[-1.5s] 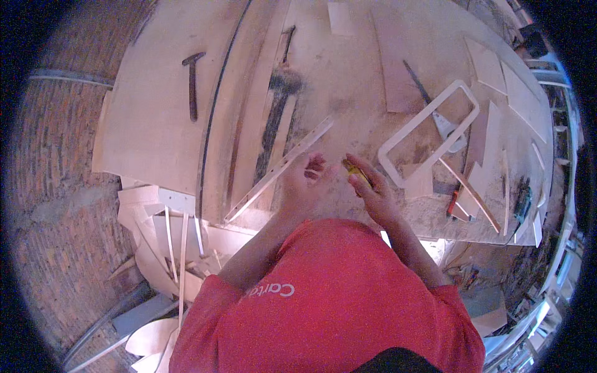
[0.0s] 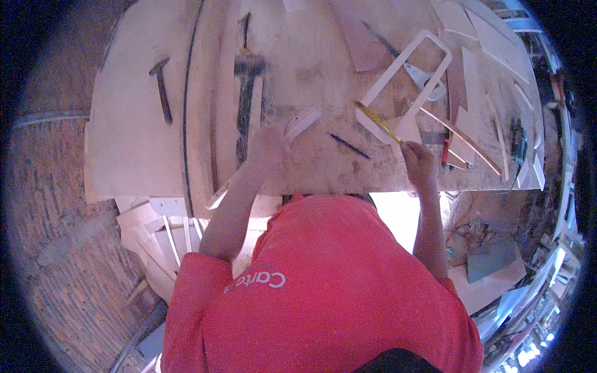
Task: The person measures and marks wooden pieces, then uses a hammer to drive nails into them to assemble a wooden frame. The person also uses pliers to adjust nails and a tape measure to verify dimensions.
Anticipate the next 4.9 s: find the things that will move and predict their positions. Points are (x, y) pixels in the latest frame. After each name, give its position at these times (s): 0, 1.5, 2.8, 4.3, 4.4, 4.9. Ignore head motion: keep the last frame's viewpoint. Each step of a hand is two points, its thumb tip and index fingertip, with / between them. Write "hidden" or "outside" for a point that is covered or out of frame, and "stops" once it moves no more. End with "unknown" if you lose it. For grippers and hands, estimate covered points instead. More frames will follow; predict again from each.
yellow tape measure: (409, 149) (381, 101) (380, 104) (383, 138) (368, 151) (363, 123)
short plywood board with holes: (266, 155) (273, 170) (273, 170) (304, 128) (324, 105) (429, 69)
left hand: (288, 139)/(286, 127) (297, 156)/(295, 143) (294, 154)/(296, 139) (297, 110)/(284, 98) (315, 88)/(304, 74) (217, 198)/(202, 201)
right hand: (403, 146)/(405, 145) (376, 101)/(375, 97) (376, 102)/(375, 98) (362, 145)/(362, 120) (348, 163)/(344, 137) (426, 98)/(437, 97)

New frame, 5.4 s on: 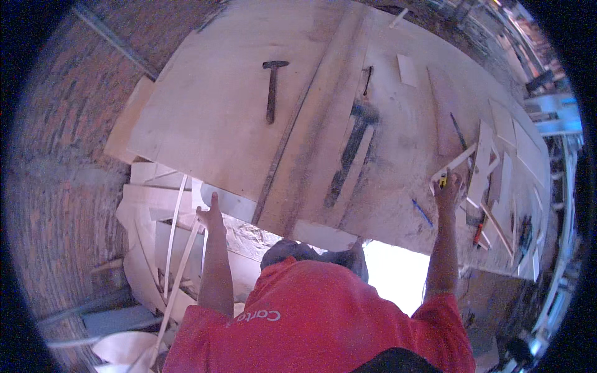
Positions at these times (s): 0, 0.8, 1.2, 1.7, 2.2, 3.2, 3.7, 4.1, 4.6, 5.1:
dark-handled hammer: (272, 89) (272, 89) (272, 89) (272, 89) (272, 89) (272, 89) (267, 85) (283, 107) (393, 218) (320, 199)
long T-shaped wooden saw fence: (306, 135) (307, 114) (327, 129) (331, 152) (287, 127) (298, 117) (298, 117) (298, 117) (291, 150) (290, 149)
left hand: (216, 196)/(201, 204) (211, 176)/(209, 177) (239, 207)/(238, 207) (261, 242)/(241, 205) (205, 200)/(211, 205) (280, 103)/(270, 101) (268, 104)/(265, 105) (266, 163)/(265, 157) (250, 221)/(206, 217) (278, 223)/(251, 218)
right hand: (435, 182)/(449, 169) (348, 228)/(348, 227) (377, 248)/(381, 242) (282, 279)/(279, 237) (300, 249)/(300, 224) (315, 275)/(332, 267) (307, 279)/(320, 274) (318, 200)/(327, 187) (395, 182)/(393, 181) (339, 202)/(339, 189)

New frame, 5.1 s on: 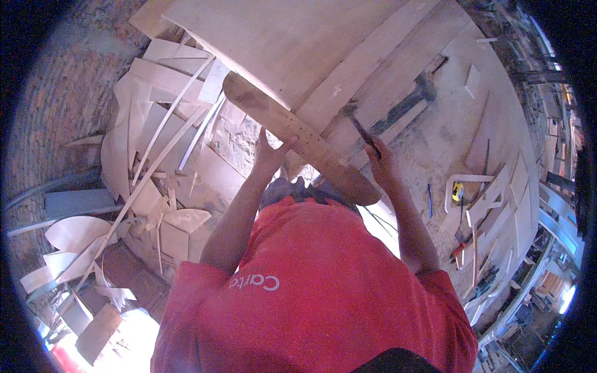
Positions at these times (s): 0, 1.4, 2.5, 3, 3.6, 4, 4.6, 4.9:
dark-handled hammer: (364, 133) (372, 99) (381, 95) (334, 30) (330, 29) (335, 32) (329, 22) (345, 40)
long T-shaped wooden saw fence: (347, 75) (349, 78) (301, 44) (256, 77) (253, 80) (253, 79) (246, 84) (267, 75)
left hand: (295, 141)/(265, 125) (293, 146)/(274, 125) (212, 114)/(219, 111) (163, 178)/(165, 177) (167, 178)/(168, 176) (168, 177)/(167, 175) (165, 181)/(167, 180) (167, 172)/(173, 169)
right hand: (367, 147)/(370, 137) (369, 113)/(374, 102) (378, 120)/(387, 109) (343, 60)/(348, 41) (341, 54)/(342, 36) (346, 57)/(346, 38) (336, 48)/(340, 27) (349, 62)/(354, 44)

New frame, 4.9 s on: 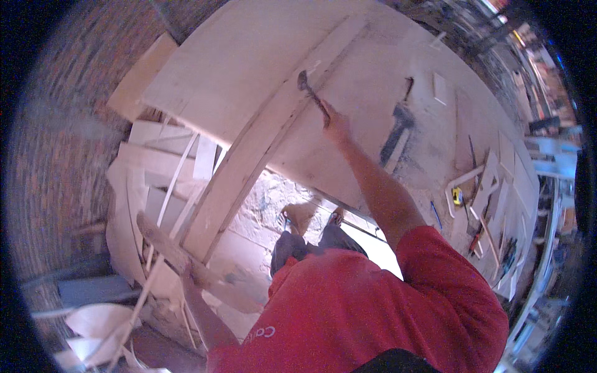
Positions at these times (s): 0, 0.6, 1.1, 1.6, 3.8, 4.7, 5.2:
yellow tape measure: (457, 196) (457, 196) (457, 196) (457, 196) (450, 188) (363, 194) (391, 154)
dark-handled hammer: (316, 99) (437, 156) (438, 166) stops
long T-shaped wooden saw fence: (254, 149) (265, 97) (367, 104) (339, 142) (346, 117) (366, 116) (366, 116)
left hand: (186, 262)/(190, 257) (179, 230)/(185, 221) (307, 175)/(324, 152) (297, 225)/(310, 210) (280, 219)/(300, 188) (337, 196)/(332, 195) (298, 164)/(294, 153)
right hand: (324, 116)/(323, 98) (437, 167)/(440, 154) (438, 214)/(418, 174) (362, 246)/(355, 239) (439, 188)/(444, 183) (332, 207)/(345, 190) (367, 175)/(365, 171)

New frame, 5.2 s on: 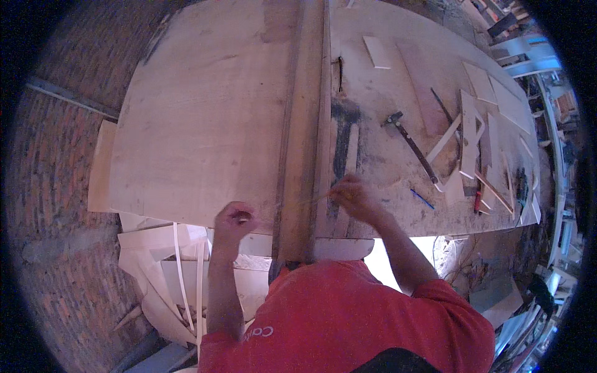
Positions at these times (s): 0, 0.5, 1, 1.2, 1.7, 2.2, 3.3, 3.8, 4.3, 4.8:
yellow tape measure: (338, 192) (380, 95) (369, 91) (370, 91) (372, 90) (371, 90) (210, 169) stops
dark-handled hammer: (413, 147) (413, 147) (413, 147) (413, 147) (413, 147) (413, 147) (413, 147) (404, 131) (332, 185) (333, 185)
long T-shaped wooden saw fence: (303, 145) (301, 150) (301, 148) (302, 149) (302, 150) (305, 150) (305, 151) (304, 158) (305, 156) (305, 153)
left hand: (257, 221)/(250, 211) (235, 237)/(228, 242) (234, 236)/(228, 235) (235, 236)/(228, 236) (239, 238)/(232, 239) (242, 237)/(235, 238) (258, 267)/(250, 274) (316, 224)/(272, 200) (322, 214)/(276, 189) (323, 214)/(278, 189)
right hand: (335, 196)/(332, 192) (374, 97)/(377, 97) (364, 92)/(367, 91) (365, 91)/(367, 90) (366, 91)/(368, 90) (368, 90)/(370, 89) (292, 157)/(291, 145) (405, 139)/(413, 137) (342, 196)/(338, 178) (344, 199)/(340, 177)

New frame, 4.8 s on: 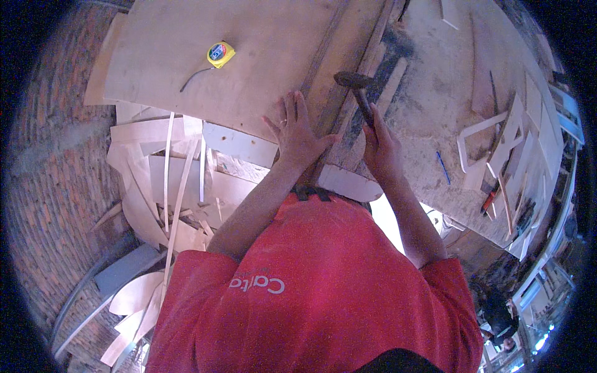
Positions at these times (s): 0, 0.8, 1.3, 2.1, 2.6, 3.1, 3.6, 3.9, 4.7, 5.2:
dark-handled hammer: (364, 106) (397, 86) (449, 97) (457, 75) (453, 49) outside outside outside outside outside
long T-shaped wooden saw fence: (338, 65) (349, 57) (344, 59) (333, 75) (349, 57) (355, 31) (354, 29) (353, 34) (350, 51) (330, 76)
left hand: (336, 137)/(295, 94) (339, 120)/(305, 77) (377, 126)/(338, 84) (245, 165)/(266, 150) (301, 91)/(252, 82) (376, 81)/(340, 36) (376, 82)/(342, 36) unknown
right hand: (367, 128)/(372, 103) (393, 104)/(399, 86) (439, 119)/(442, 113) (444, 98)/(449, 89) (447, 77)/(451, 64) (406, 13)/outside (401, 6)/outside (402, 10)/outside (401, 86)/(405, 76) (379, 180)/(376, 181)

